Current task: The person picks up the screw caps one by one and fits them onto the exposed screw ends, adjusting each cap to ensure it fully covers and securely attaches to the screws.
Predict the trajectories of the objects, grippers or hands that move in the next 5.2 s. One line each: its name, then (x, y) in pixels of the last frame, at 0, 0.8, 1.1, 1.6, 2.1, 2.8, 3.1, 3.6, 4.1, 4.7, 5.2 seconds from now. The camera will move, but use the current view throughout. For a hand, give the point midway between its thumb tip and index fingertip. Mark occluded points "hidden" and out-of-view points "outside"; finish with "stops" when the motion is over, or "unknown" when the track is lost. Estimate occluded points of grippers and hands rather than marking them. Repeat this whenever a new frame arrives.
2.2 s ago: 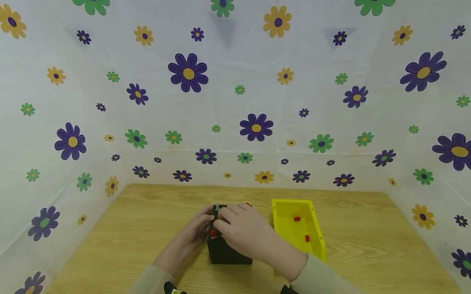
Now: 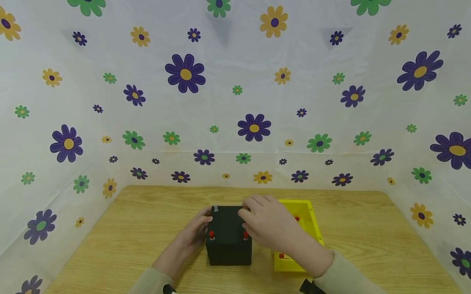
right hand: (234, 216) (244, 213) (247, 213) (251, 215) (256, 214) (263, 216) (268, 217) (272, 218) (276, 217) (280, 215) (284, 216)

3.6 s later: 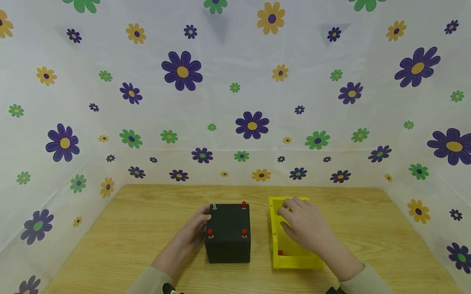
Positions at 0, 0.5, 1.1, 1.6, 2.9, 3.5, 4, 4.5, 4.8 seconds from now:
right hand: (270, 215) (274, 214) (278, 212) (283, 214) (287, 223) (286, 224) (285, 220) stops

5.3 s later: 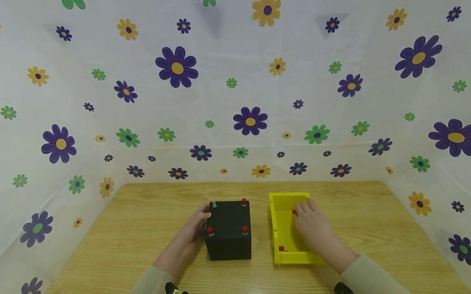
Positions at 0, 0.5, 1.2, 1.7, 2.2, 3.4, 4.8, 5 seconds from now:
right hand: (291, 217) (293, 218) (292, 218) (286, 215) (283, 215) (279, 212) (275, 206) (273, 206)

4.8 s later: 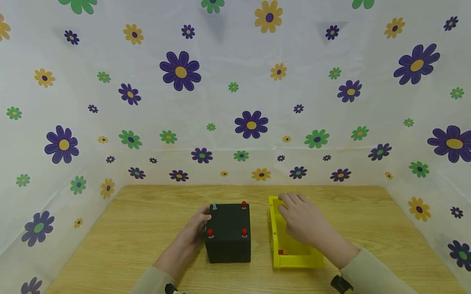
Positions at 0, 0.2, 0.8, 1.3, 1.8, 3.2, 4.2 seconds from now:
right hand: (275, 209) (273, 209) (269, 207) (267, 205) (262, 204) (253, 206) (247, 202)

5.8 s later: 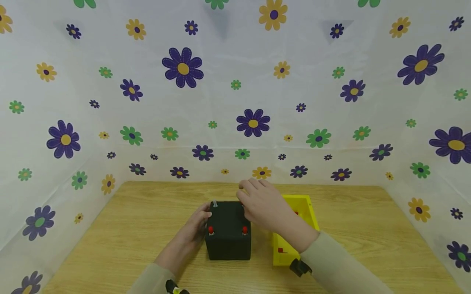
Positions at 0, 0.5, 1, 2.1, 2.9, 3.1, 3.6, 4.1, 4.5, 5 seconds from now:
right hand: (235, 197) (229, 196) (226, 197) (217, 198) (213, 198) (212, 198) (210, 196) stops

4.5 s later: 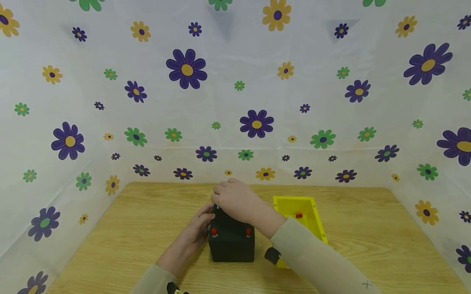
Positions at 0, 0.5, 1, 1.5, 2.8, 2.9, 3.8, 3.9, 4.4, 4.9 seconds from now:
right hand: (212, 197) (211, 199) (209, 198) (213, 195) (214, 195) (214, 196) (217, 200) (217, 200) (217, 197) (221, 197)

